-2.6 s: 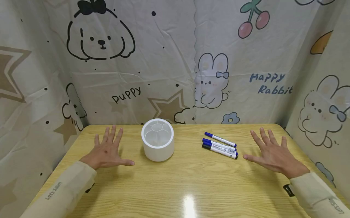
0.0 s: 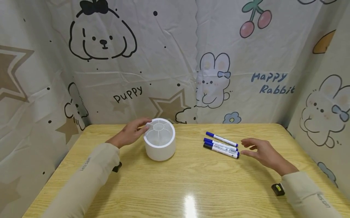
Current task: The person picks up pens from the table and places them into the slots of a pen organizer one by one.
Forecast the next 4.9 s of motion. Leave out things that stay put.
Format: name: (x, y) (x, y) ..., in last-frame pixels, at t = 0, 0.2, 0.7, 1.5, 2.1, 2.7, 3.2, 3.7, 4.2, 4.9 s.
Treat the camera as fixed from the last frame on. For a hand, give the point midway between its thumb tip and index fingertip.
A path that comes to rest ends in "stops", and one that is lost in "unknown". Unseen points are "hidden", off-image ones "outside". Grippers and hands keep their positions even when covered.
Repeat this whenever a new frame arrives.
white marker with black cap: (221, 151) (221, 151) (221, 151) (221, 151) (220, 152) (218, 143) (213, 134) (205, 126) (195, 121) (185, 120)
right hand: (239, 145) (238, 147) (235, 150) (233, 155) (232, 154) (232, 143) (228, 134) (221, 127) (211, 120) (200, 117)

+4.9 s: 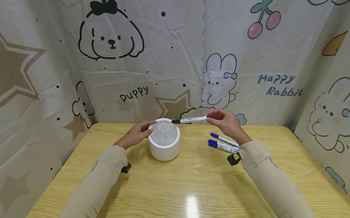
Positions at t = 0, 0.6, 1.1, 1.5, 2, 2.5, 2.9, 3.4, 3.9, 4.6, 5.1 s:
white marker with black cap: (190, 120) (184, 117) (182, 118) (179, 118) (173, 121) stops
right hand: (206, 118) (199, 111) (194, 108) (188, 109) (185, 112) (197, 113) (207, 116) (217, 119) (227, 123) (238, 128) (241, 133)

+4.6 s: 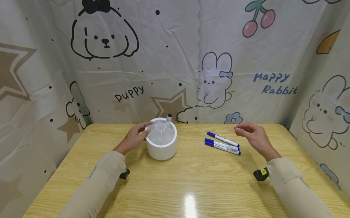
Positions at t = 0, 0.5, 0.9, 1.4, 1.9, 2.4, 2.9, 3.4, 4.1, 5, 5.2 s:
white marker with blue cap: (223, 148) (223, 148) (223, 148) (223, 148) (223, 148) (222, 149) (220, 148) (219, 142) (211, 129) (196, 123) (192, 123)
right hand: (234, 127) (237, 132) (237, 136) (236, 141) (234, 147) (234, 151) (233, 149) (233, 137) (227, 125) (212, 117) (207, 116)

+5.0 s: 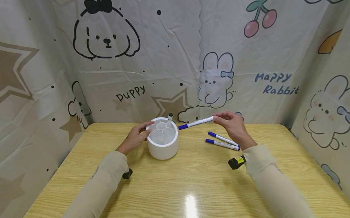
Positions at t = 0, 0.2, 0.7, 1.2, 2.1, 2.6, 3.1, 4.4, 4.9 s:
white marker with blue cap: (197, 123) (193, 123) (188, 123) (184, 123) (173, 122) stops
right hand: (213, 117) (208, 116) (200, 115) (193, 114) (186, 115) (196, 118) (207, 120) (226, 127) (231, 130)

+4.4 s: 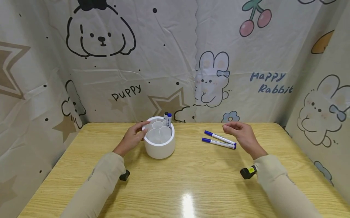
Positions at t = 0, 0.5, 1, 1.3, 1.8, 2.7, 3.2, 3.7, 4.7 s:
white marker with blue cap: (219, 144) (219, 144) (219, 144) (219, 144) (219, 144) (218, 145) (216, 142) (216, 138) (198, 127)
right hand: (222, 126) (227, 129) (230, 133) (230, 136) (230, 140) (229, 147) (229, 142) (230, 131) (212, 121)

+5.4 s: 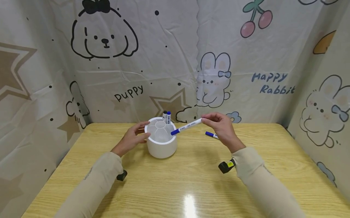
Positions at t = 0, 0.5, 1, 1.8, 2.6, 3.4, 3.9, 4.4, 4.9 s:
white marker with blue cap: (187, 127) (182, 126) (179, 126) (172, 132) stops
right hand: (201, 118) (193, 116) (189, 115) (201, 120) (225, 125) (234, 133) (233, 139) (231, 141) (231, 131)

